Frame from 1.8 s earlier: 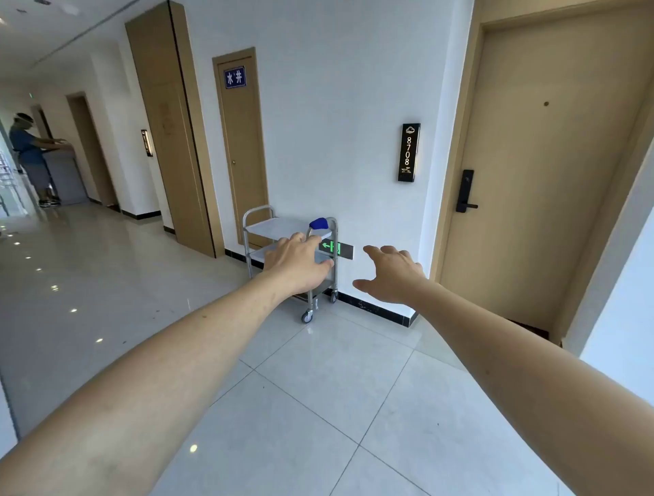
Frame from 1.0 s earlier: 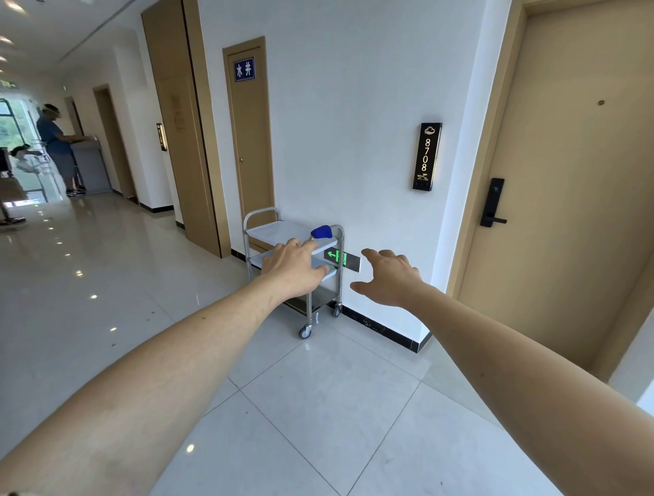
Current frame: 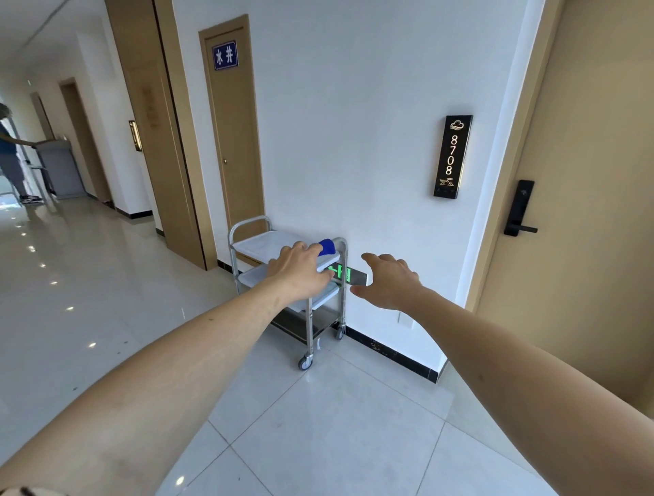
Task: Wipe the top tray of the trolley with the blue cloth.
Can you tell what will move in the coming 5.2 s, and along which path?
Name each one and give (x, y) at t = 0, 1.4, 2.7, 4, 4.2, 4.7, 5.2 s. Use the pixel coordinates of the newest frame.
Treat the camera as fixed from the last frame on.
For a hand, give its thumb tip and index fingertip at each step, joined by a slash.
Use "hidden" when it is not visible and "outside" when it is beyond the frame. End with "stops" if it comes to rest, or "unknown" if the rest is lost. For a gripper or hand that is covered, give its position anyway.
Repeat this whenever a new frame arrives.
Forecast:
blue cloth: (326, 248) (326, 248) (326, 248) (326, 249) (323, 250) (323, 242) (306, 241)
left hand: (332, 270)/(320, 249) (329, 218)/(321, 209) (312, 225)/(308, 221) (303, 240)/(304, 239) (307, 240)/(309, 240) (306, 235)/(307, 236) (292, 231)/(295, 234)
right hand: (352, 285)/(364, 255) (339, 226)/(343, 216) (316, 232)/(321, 229) (315, 250)/(319, 244) (314, 247)/(318, 244) (316, 238)/(321, 236) (298, 237)/(303, 234)

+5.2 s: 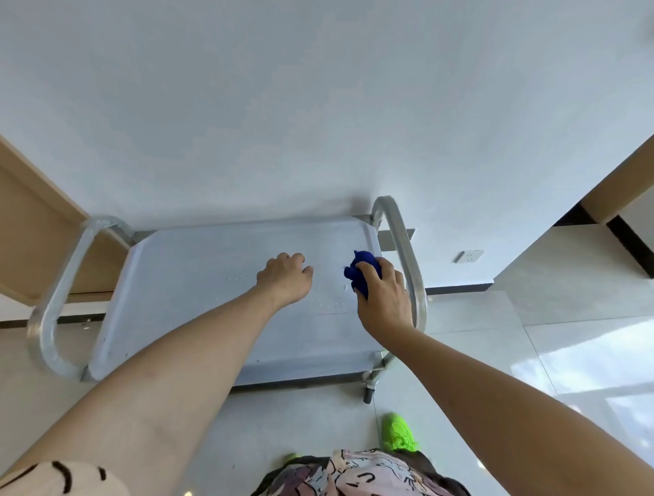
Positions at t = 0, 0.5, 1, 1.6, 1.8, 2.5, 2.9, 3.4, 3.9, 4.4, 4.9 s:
blue cloth: (364, 272) (354, 298) (345, 319) (352, 305) (350, 292) (342, 237) (350, 267) (350, 320) (318, 337) (302, 311) (290, 261)
left hand: (307, 266)/(300, 260) (303, 285)/(296, 279) (309, 300)/(300, 291) (316, 309)/(307, 291) (317, 310)/(306, 294) (316, 310)/(305, 295) (317, 306)/(308, 289) (305, 308)/(308, 287) (291, 304)/(293, 286) (262, 317)/(253, 294) (261, 319)/(252, 297)
right hand: (360, 285)/(361, 266) (351, 319)/(347, 297) (326, 329)/(334, 304) (322, 307)/(331, 284) (322, 293)/(331, 271) (317, 237)/(327, 223) (323, 267)/(333, 251) (320, 318)/(331, 298) (284, 340)/(294, 315) (270, 312)/(282, 288) (261, 264)/(273, 246)

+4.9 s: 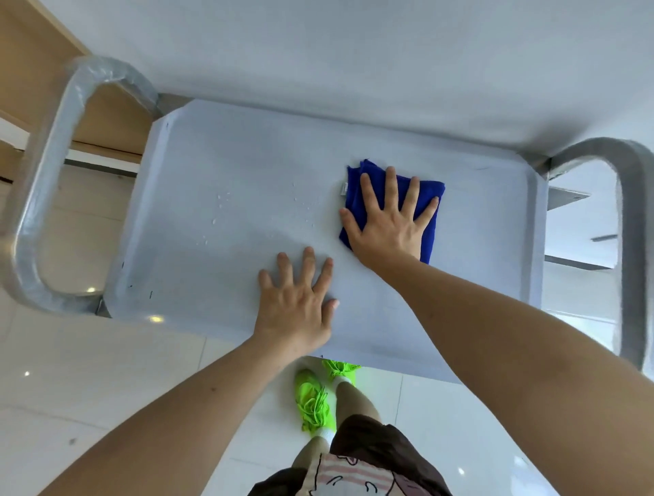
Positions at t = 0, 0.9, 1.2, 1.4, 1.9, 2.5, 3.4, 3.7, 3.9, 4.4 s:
blue cloth: (390, 212) (380, 283) (358, 327) (312, 337) (291, 300) (306, 195) (265, 276) (210, 316) (184, 315) (192, 232)
left hand: (333, 298)/(323, 256) (320, 305)/(325, 259) (290, 301)/(314, 269) (275, 291)/(294, 260) (219, 263)/(228, 232) (222, 220)/(212, 192) (208, 221)/(214, 195) (199, 228)/(215, 221) (165, 228)/(177, 229) (128, 226)/(127, 205)
right hand: (347, 209)/(370, 178) (337, 270)/(363, 241) (315, 311)/(347, 281) (264, 326)/(297, 290) (248, 288)/(275, 254) (264, 187)/(289, 159) (221, 263)/(253, 233) (158, 309)/(197, 272) (129, 313)/(161, 274) (144, 228)/(166, 195)

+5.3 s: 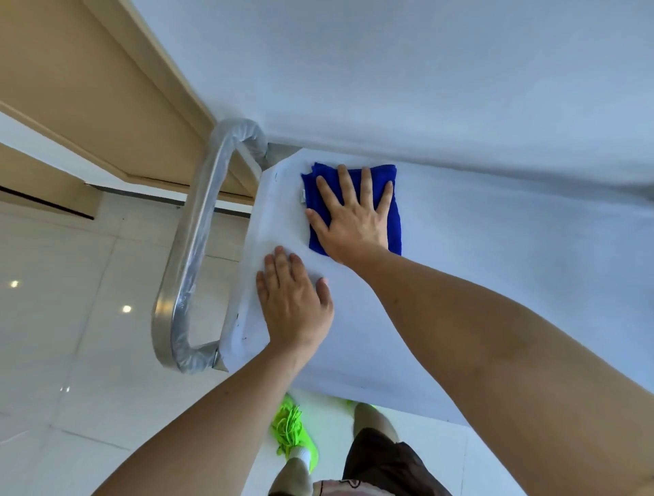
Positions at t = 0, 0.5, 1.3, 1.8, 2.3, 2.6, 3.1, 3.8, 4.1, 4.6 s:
blue cloth: (353, 209) (492, 237) (643, 309) (572, 331) (409, 294) (321, 286) (278, 327) (392, 362) (496, 371) (640, 414)
left hand: (319, 279)/(292, 255) (446, 298)/(435, 264) (549, 348)/(546, 307) (491, 325)/(494, 296) (332, 324)/(334, 299) (268, 357)/(273, 330) (242, 407)/(249, 373) (335, 419)/(341, 407) (435, 426)/(439, 411) (485, 435)/(494, 424)
right hand: (313, 208)/(325, 178) (455, 225)/(469, 199) (608, 277)/(636, 259) (532, 300)/(568, 281) (363, 281)/(391, 248) (273, 282)/(298, 246) (229, 324)/(252, 283) (351, 363)/(366, 319) (456, 366)/(470, 324) (599, 390)/(623, 358)

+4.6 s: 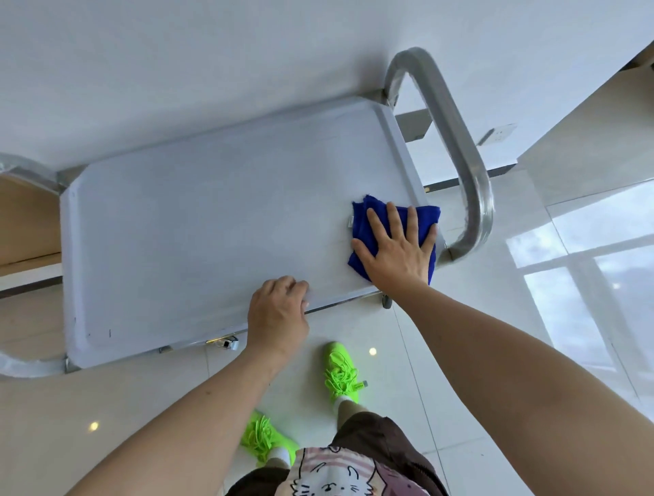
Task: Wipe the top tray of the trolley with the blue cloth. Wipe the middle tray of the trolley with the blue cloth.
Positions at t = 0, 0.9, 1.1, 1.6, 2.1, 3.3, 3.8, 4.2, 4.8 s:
blue cloth: (394, 240) (234, 375) (218, 398) (210, 358) (200, 322) (188, 256) (181, 231) (194, 257) (224, 307)
left hand: (298, 309)/(301, 297) (187, 431)/(186, 403) (167, 450)/(162, 424) (177, 404)/(170, 388) (171, 342)/(166, 332) (173, 310)/(167, 302) (177, 306)/(171, 299) (172, 311)/(171, 302) (174, 314)/(173, 305)
right hand: (359, 237)/(375, 209) (242, 370)/(233, 358) (221, 390)/(216, 378) (206, 356)/(198, 350) (185, 343)/(172, 322) (162, 269)/(166, 246) (157, 244)/(165, 224) (169, 271)/(173, 248) (200, 320)/(205, 294)

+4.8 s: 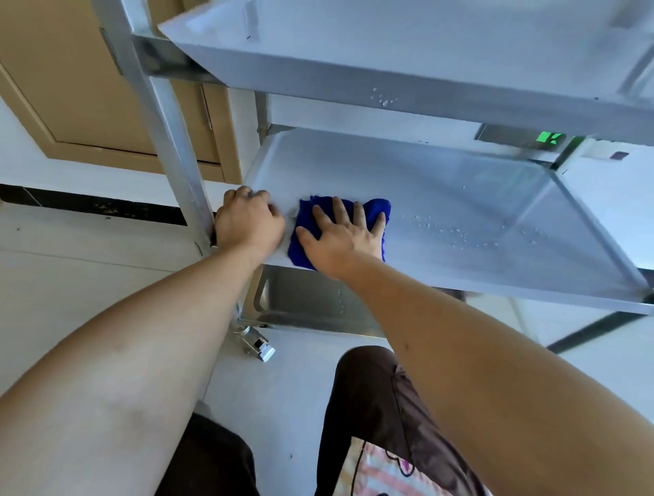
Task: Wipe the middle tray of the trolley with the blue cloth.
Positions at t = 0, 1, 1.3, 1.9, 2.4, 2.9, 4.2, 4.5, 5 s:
blue cloth: (339, 230) (374, 171) (371, 158) (389, 202) (436, 247) (469, 239) (460, 192) (479, 225) (538, 263)
left hand: (269, 203)/(266, 201) (334, 205)/(329, 210) (335, 204)/(329, 213) (338, 208)/(333, 219) (379, 207)/(366, 208) (421, 212)/(415, 213) (419, 215)/(414, 219) (419, 216)/(414, 220) (450, 217)/(427, 219)
right hand: (304, 225)/(317, 205) (345, 165)/(355, 157) (344, 153)/(354, 144) (362, 197)/(371, 181) (407, 238)/(410, 219) (439, 228)/(443, 208) (435, 184)/(439, 178) (451, 215)/(457, 200) (508, 248)/(514, 232)

